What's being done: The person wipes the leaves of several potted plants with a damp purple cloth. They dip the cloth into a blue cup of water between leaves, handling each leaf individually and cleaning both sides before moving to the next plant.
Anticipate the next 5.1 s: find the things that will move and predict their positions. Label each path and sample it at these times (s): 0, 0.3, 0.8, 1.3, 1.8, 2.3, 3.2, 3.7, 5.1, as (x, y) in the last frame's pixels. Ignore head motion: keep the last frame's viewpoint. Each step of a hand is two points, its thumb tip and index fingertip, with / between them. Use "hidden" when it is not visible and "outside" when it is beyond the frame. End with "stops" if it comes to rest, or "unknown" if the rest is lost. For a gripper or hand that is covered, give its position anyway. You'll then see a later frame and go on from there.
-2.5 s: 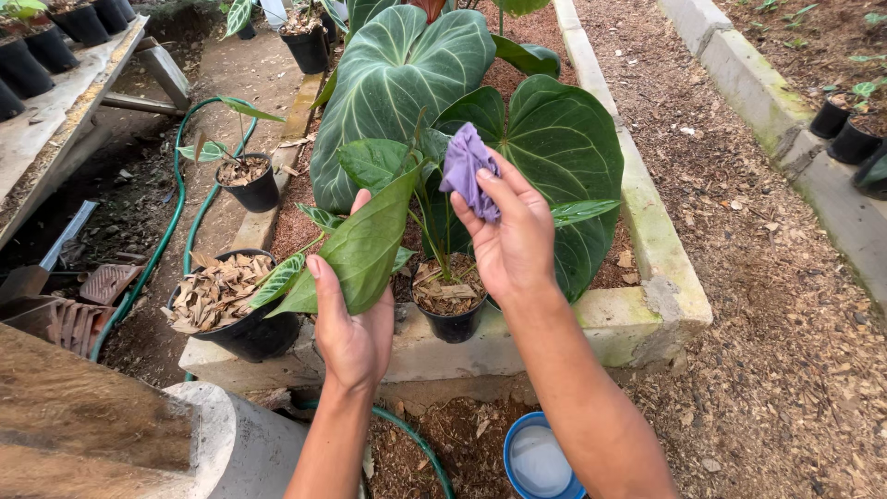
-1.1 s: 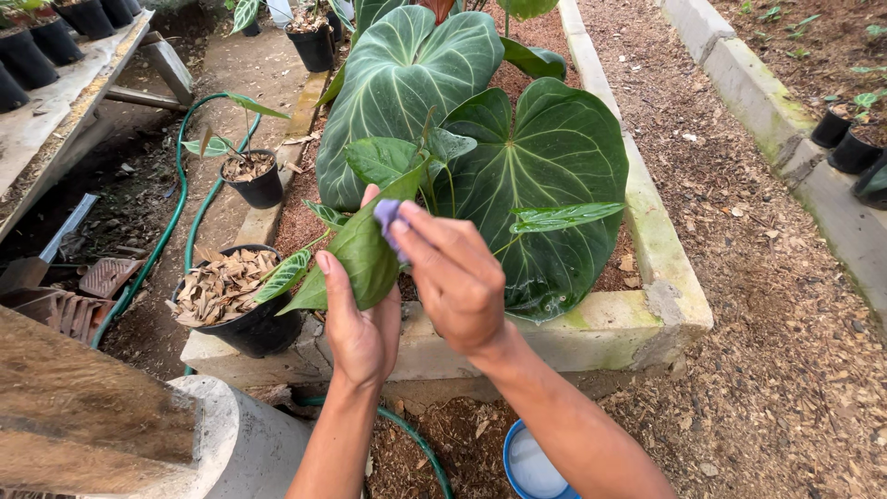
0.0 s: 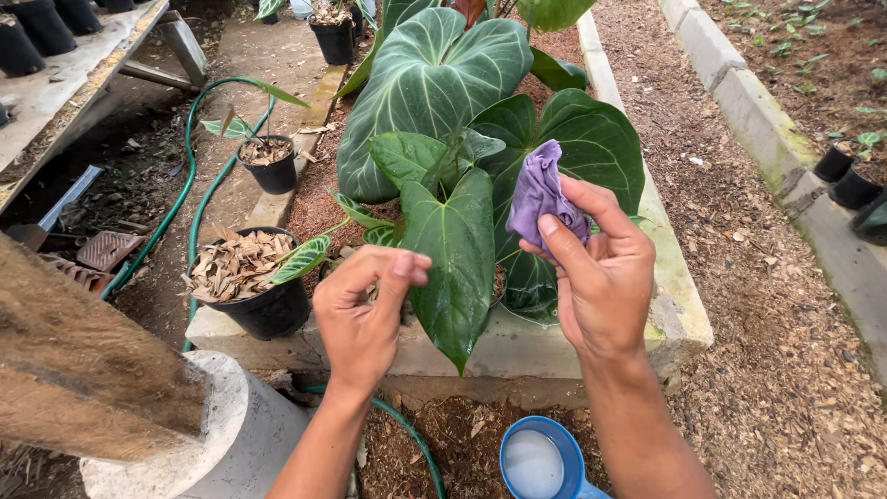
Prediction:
purple cloth: (541, 197) (442, 239) (334, 232) (362, 240) (393, 242) (401, 222) (426, 232) (432, 222) (405, 232)
left hand: (407, 254)/(421, 263) (430, 265)/(437, 227) (322, 237)/(326, 231) (346, 243)/(348, 243) (389, 245)/(399, 237) (403, 225)/(391, 207) (420, 226)/(402, 214) (460, 256)/(408, 191) (405, 220)/(389, 213)
right hand: (547, 223)/(558, 181) (445, 260)/(440, 213) (385, 403)/(366, 314) (389, 325)/(401, 239) (434, 235)/(441, 199) (453, 220)/(440, 205) (468, 206)/(441, 197) (463, 209)/(440, 199) (460, 210)/(438, 200)

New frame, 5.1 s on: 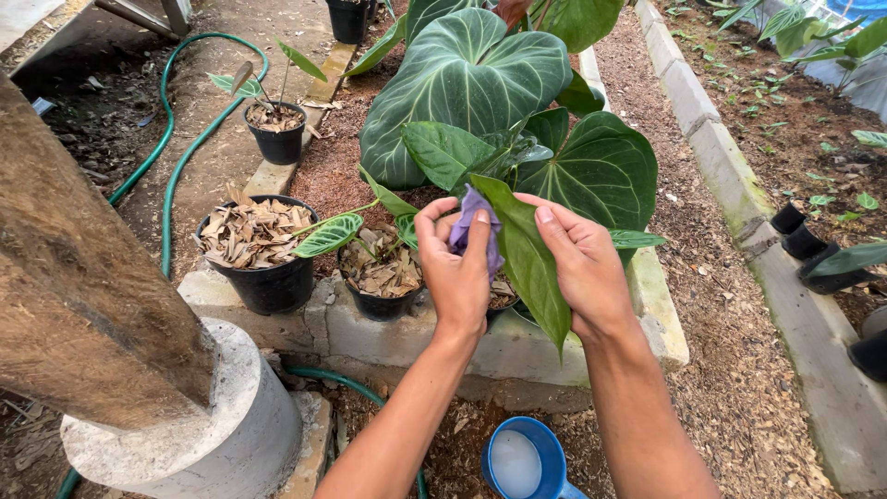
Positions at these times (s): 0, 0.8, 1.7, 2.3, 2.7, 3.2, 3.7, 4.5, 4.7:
purple cloth: (475, 226) (516, 219) (465, 208) (538, 248) (558, 285) (554, 321) (566, 362) (435, 261) (460, 265)
left hand: (480, 214)/(460, 205) (513, 227)/(510, 196) (468, 211)/(455, 181) (537, 257)/(537, 224) (558, 293)/(565, 264) (564, 322)/(568, 298) (576, 366)/(590, 339) (419, 247)/(419, 222) (447, 256)/(448, 225)
right hand: (540, 213)/(512, 200) (537, 212)/(510, 205) (547, 208)/(519, 195) (565, 191)/(522, 181) (630, 179)/(531, 173) (645, 176)/(541, 166) (654, 180)/(563, 166) (517, 298)/(510, 267) (572, 242)/(535, 227)

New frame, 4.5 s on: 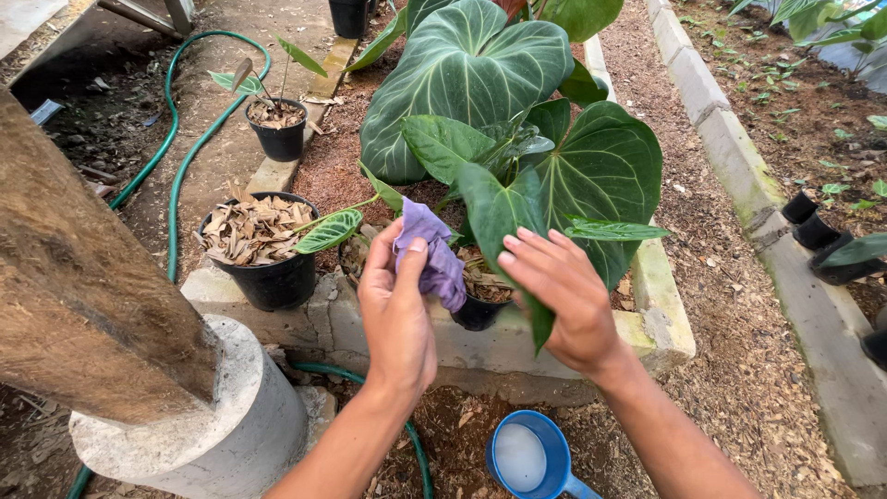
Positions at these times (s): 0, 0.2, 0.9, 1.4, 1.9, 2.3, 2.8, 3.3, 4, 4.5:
purple cloth: (432, 255) (457, 259) (507, 263) (499, 264) (526, 282) (513, 274) (536, 300) (585, 380) (627, 289) (776, 243)
left hand: (416, 241)/(416, 216) (444, 249)/(446, 219) (504, 247)/(512, 219) (486, 246)/(492, 222) (519, 264)/(533, 242) (509, 255)/(511, 237) (541, 275)/(552, 256) (594, 364)/(615, 344) (615, 284)/(621, 258) (443, 265)/(456, 285)
right hand: (515, 291)/(507, 260) (570, 234)/(533, 219) (552, 238)/(527, 210) (580, 222)/(545, 199) (580, 228)/(546, 217) (615, 219)/(544, 201) (672, 246)/(519, 209) (694, 215)/(555, 218) (598, 311)/(591, 268) (774, 232)/(784, 190)

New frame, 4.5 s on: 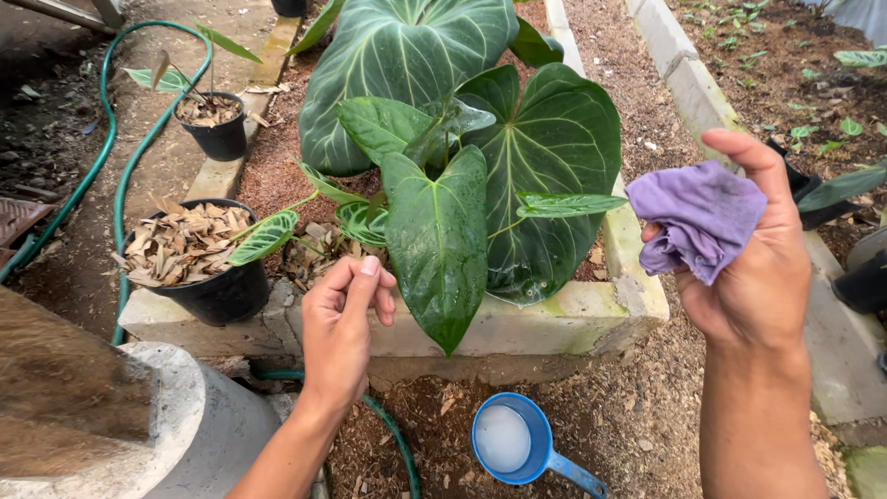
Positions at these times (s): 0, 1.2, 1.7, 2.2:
purple cloth: (696, 218) (553, 446) stops
left hand: (371, 263)/(390, 284) (475, 355)/(479, 363) (463, 347)/(469, 359) (435, 336)/(441, 334)
right hand: (710, 196)/(719, 149) (550, 443)/(543, 437) (544, 448)/(539, 406) (511, 310)/(503, 295)

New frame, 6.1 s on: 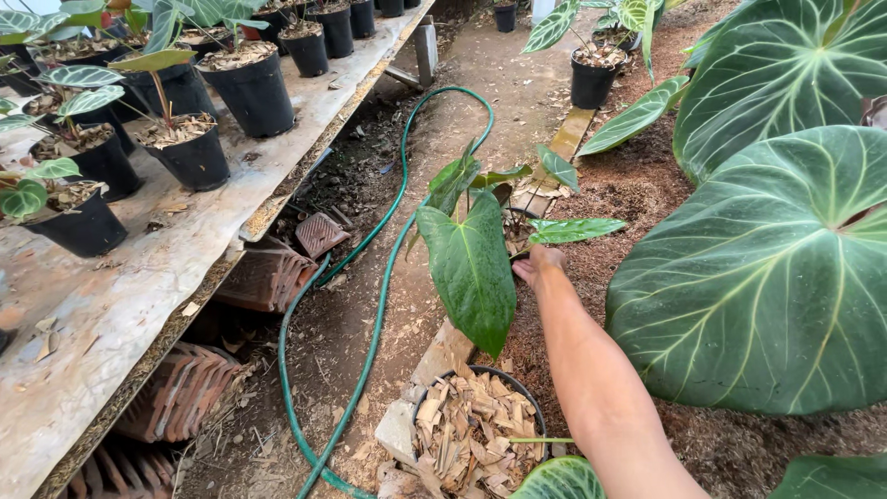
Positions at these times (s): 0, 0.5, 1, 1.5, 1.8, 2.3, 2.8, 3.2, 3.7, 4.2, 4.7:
small black pot plant with veined leaves and one brown leaf: (516, 233) (595, 175) (733, 107) outside outside outside outside outside outside outside outside
right hand: (534, 241)/(531, 248) (630, 194)/(614, 199) (773, 104)/(755, 123) outside outside outside outside outside outside outside outside

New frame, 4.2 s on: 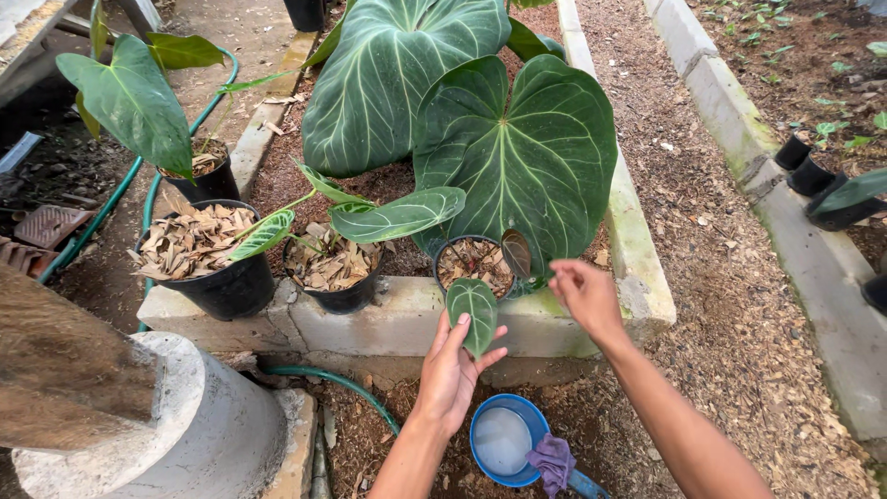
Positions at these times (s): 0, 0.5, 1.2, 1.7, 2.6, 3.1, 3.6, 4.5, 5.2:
purple cloth: (552, 462) (550, 477) hidden hidden hidden (510, 426) (533, 305) (477, 331) (475, 295)
left hand: (464, 317)/(469, 292) (457, 314)/(460, 285) (459, 314)/(462, 285) (460, 314)/(463, 286) (463, 318)/(466, 291) (467, 315)/(469, 287) (470, 317)/(470, 289) (438, 297)/(472, 284) (454, 304)/(470, 288)
right hand: (555, 278)/(548, 270) (556, 498)/(518, 453) (501, 460)/(485, 450) (482, 450)/(486, 446) (484, 445)/(488, 437) (520, 440)/(500, 421) (534, 317)/(532, 284) (488, 343)/(472, 312) (477, 316)/(476, 281)

